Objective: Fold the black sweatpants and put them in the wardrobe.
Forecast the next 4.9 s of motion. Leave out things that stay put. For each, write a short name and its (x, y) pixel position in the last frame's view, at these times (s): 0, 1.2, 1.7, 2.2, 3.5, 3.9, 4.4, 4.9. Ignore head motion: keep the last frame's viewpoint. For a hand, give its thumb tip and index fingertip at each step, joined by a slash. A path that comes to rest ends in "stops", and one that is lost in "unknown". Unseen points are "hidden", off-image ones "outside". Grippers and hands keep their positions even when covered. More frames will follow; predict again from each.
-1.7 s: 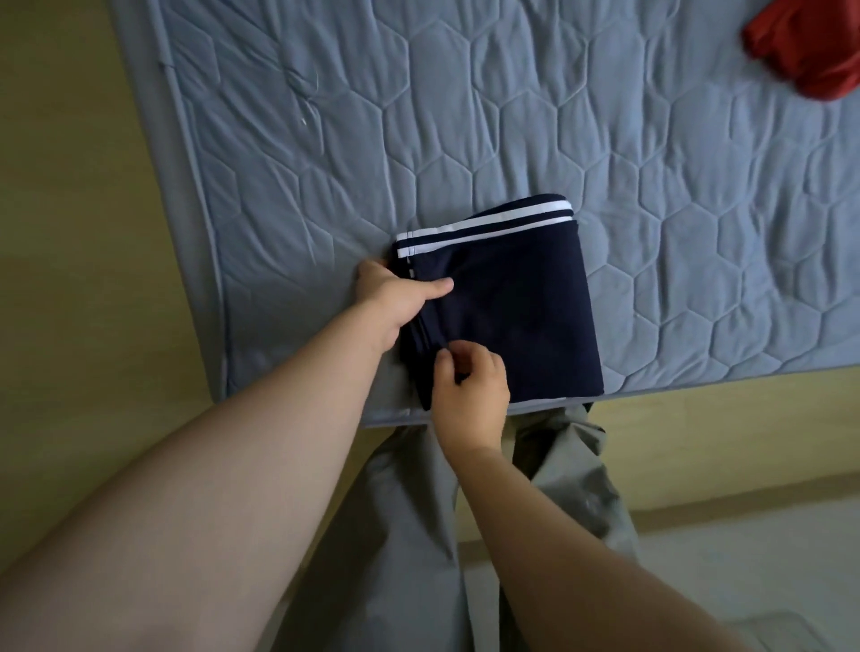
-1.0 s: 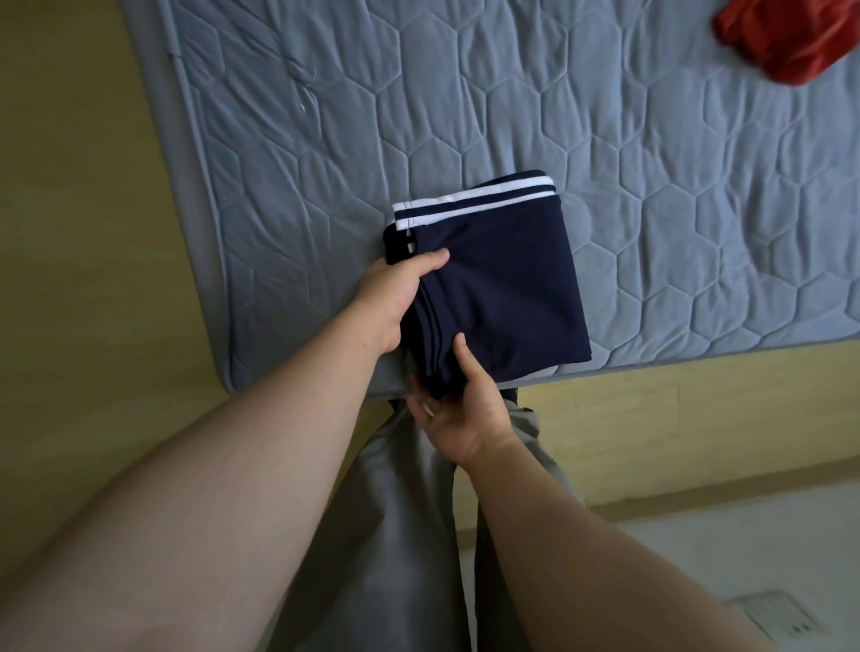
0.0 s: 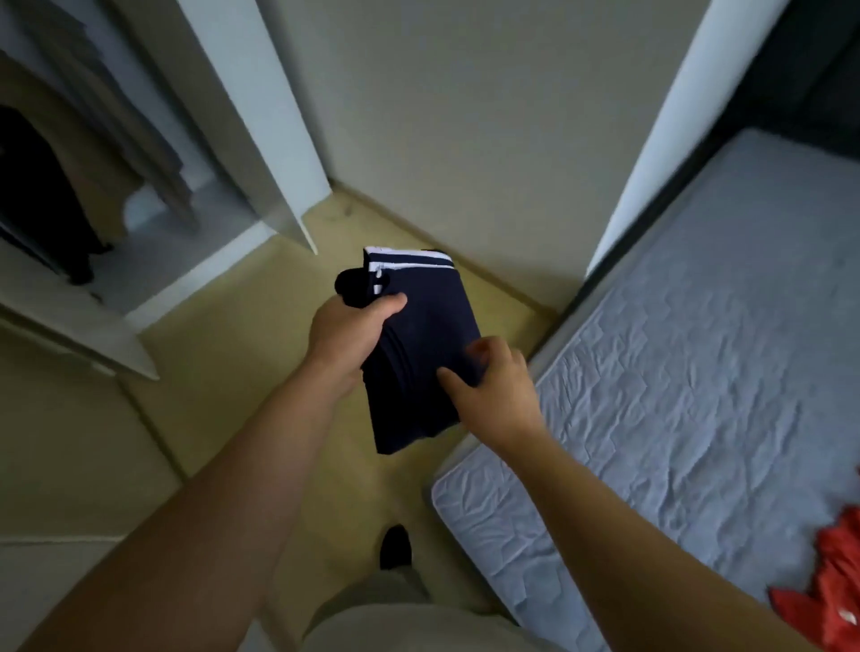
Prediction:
black sweatpants with white stripes: (417, 347) outside outside outside outside outside outside outside
left hand: (404, 297)/(394, 296) outside outside outside outside outside outside outside
right hand: (441, 367)/(469, 346) outside outside outside outside outside outside outside

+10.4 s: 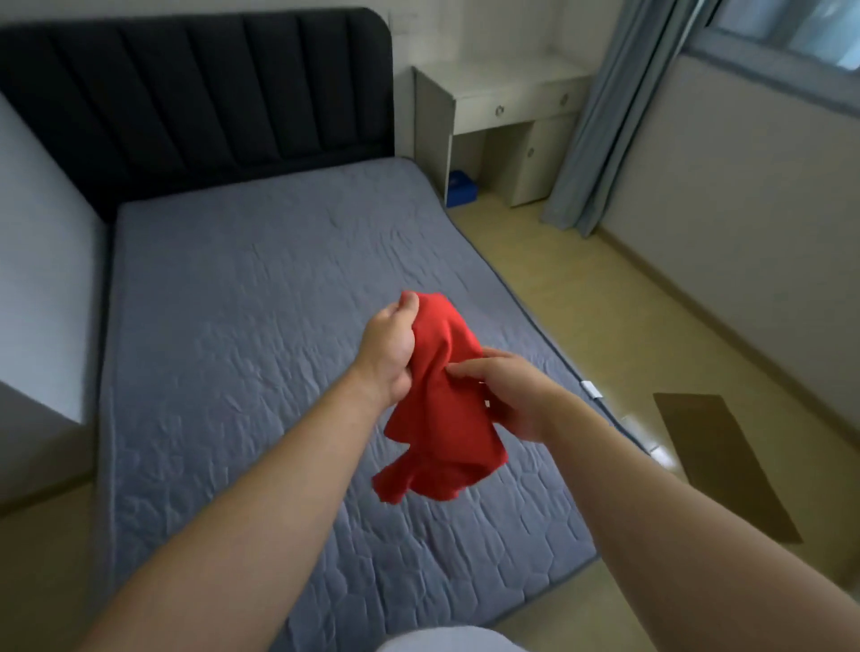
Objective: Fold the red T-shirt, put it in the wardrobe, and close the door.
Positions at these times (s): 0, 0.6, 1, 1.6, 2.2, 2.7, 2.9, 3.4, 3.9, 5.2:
red polo T-shirt: (441, 401) (470, 412) (452, 374) (405, 326) (455, 385) (407, 446) (384, 422) (327, 268) (342, 384) (392, 512)
left hand: (417, 293)/(435, 305) (459, 338)/(462, 312) (426, 211)/(437, 248) (293, 134)/(278, 127) (315, 304)/(283, 291) (294, 420)/(279, 425) (253, 386)/(253, 373) (166, 245)/(184, 233) (257, 464)/(269, 442) (344, 641)/(339, 639)
right hand: (445, 378)/(443, 371) (510, 261)/(472, 297) (476, 367)/(489, 337) (555, 284)/(533, 276) (581, 248)/(567, 235) (529, 394)/(527, 366) (492, 317)/(487, 316) (429, 206)/(420, 192) (429, 399)/(421, 399) (475, 560)/(470, 558)

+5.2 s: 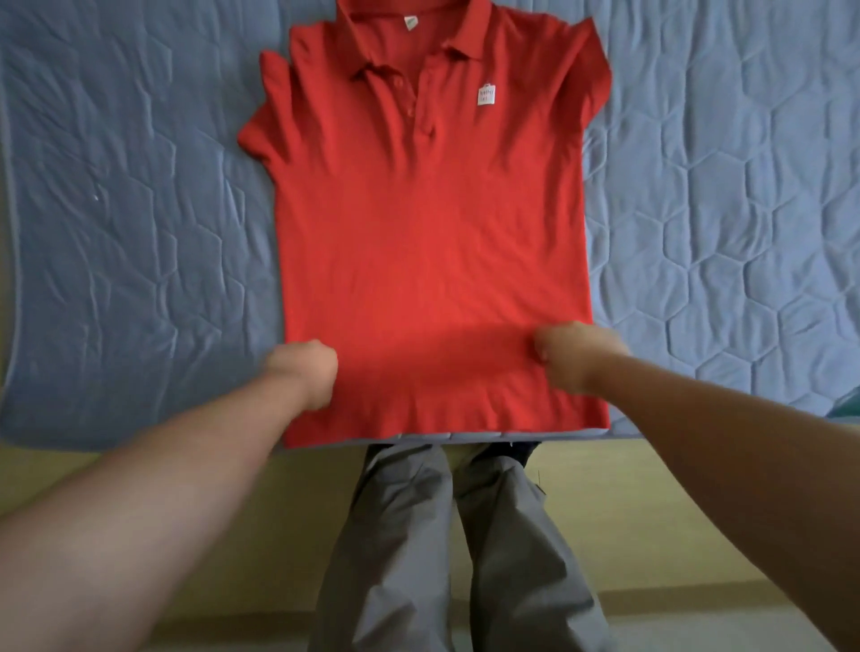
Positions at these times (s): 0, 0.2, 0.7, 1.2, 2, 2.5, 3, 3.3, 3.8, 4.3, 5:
red polo T-shirt: (433, 229) (433, 229) (434, 230) (433, 217) (429, 214) (432, 215) (431, 217) (424, 193) (434, 306) (433, 308) (437, 315)
left hand: (310, 379)/(310, 371) (322, 206)/(314, 204) (276, 140)/(262, 148) (239, 143)/(229, 148) (215, 97)/(189, 121) (326, 78)/(305, 68) (274, 60)/(283, 65) (269, 52)/(253, 32) (318, 386)/(298, 379) (363, 393)/(359, 367) (307, 244)/(319, 238)
right hand: (551, 358)/(542, 351) (547, 196)/(563, 193) (558, 83)/(559, 106) (592, 90)/(610, 99) (627, 67)/(642, 98) (502, 55)/(523, 42) (542, 31)/(541, 26) (548, 15)/(550, 9) (556, 382)/(557, 365) (499, 377)/(497, 346) (539, 233)/(535, 224)

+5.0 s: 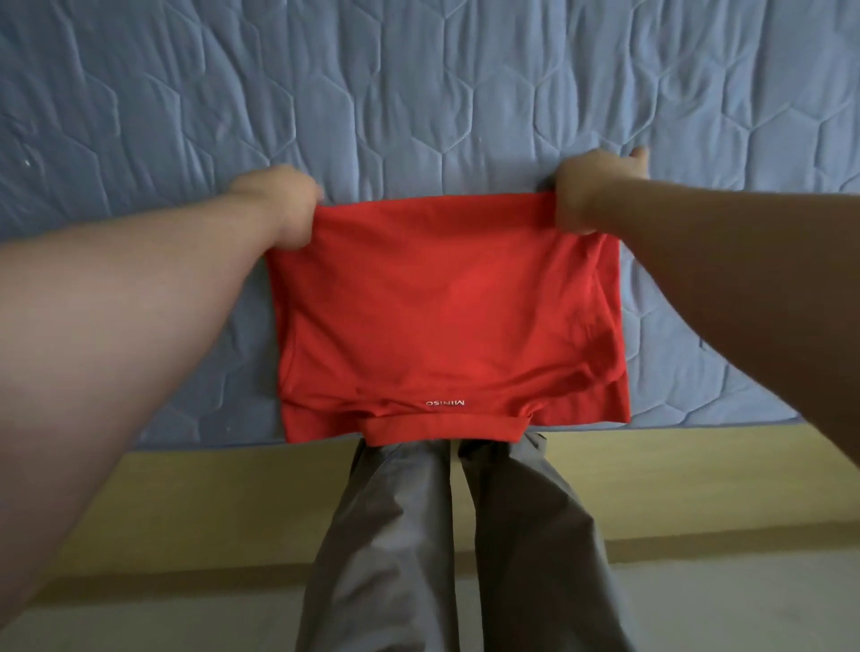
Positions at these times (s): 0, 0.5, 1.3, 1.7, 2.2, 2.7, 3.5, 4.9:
red polo T-shirt: (450, 312) (442, 264) (448, 365) (448, 367) (435, 198) (438, 268) (443, 249) hidden
left hand: (295, 225)/(308, 215) (261, 174)/(266, 158) (306, 410)/(315, 396) (317, 351)/(335, 336) (257, 253)/(267, 243) (415, 290)/(403, 288) (417, 227)/(454, 239) unknown
right hand: (569, 212)/(564, 198) (591, 157)/(590, 149) (582, 403)/(572, 383) (573, 344)/(550, 315) (634, 216)/(628, 196) (571, 235)/(606, 239) (431, 253)/(453, 235) unknown

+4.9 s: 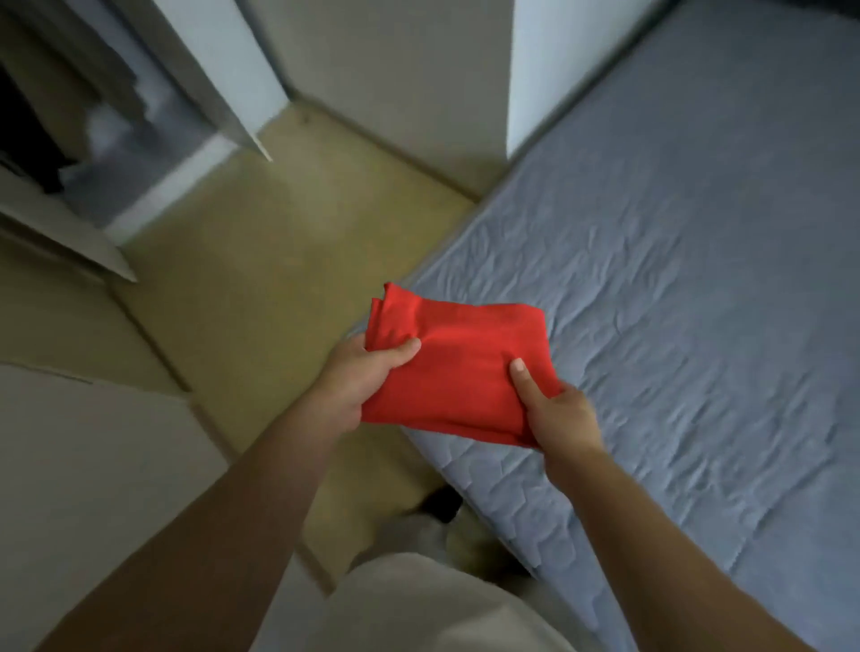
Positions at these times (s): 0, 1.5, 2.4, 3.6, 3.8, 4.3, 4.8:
red polo T-shirt: (460, 367) outside outside outside outside outside outside
left hand: (422, 347)/(415, 346) outside outside outside outside outside outside
right hand: (510, 359)/(516, 383) outside outside outside outside outside outside

